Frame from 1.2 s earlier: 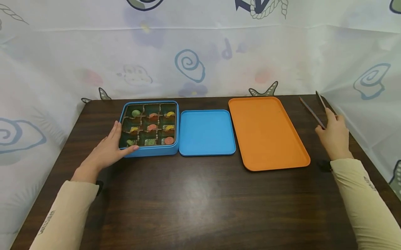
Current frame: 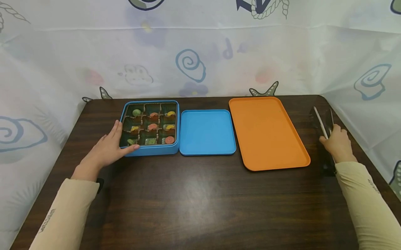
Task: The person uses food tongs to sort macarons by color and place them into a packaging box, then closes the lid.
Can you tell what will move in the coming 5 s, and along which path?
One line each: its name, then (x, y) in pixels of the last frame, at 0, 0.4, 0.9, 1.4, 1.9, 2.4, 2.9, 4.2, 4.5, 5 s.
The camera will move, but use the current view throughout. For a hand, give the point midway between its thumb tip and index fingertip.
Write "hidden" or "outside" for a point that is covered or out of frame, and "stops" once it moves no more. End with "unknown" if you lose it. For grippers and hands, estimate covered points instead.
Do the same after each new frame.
metal food tongs: (328, 129) (328, 131) (330, 138) stops
blue square box lid: (207, 132) (207, 132) (207, 132) (207, 132) (207, 132) (207, 132) (208, 132) (215, 122) (210, 125) (207, 126)
left hand: (125, 133) (125, 133) (141, 128) (179, 147) (187, 156) (186, 157) (188, 154) (180, 143) (173, 139) (168, 133)
right hand: (323, 131) (323, 131) (301, 116) (251, 122) (226, 137) (225, 140) (227, 137) (239, 124) (237, 124) (234, 127)

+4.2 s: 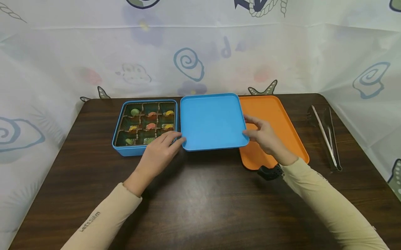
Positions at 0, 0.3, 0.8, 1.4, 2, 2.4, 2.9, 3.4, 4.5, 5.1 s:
blue square box lid: (213, 122) (208, 124) (206, 126) (210, 119) (200, 110) (185, 109) (170, 107) (152, 112) (147, 122) (147, 122)
left hand: (178, 143) (171, 139) (166, 132) (165, 120) (160, 115) (148, 113) (135, 109) (118, 112) (114, 120) (113, 122)
right hand: (238, 123) (235, 123) (233, 126) (233, 120) (228, 106) (213, 106) (196, 108) (173, 120) (165, 130) (165, 130)

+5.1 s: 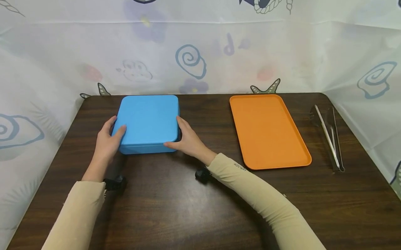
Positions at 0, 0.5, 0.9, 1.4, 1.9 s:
left hand: (113, 119) (116, 118) (125, 116) stops
right hand: (166, 129) (166, 125) (162, 121) stops

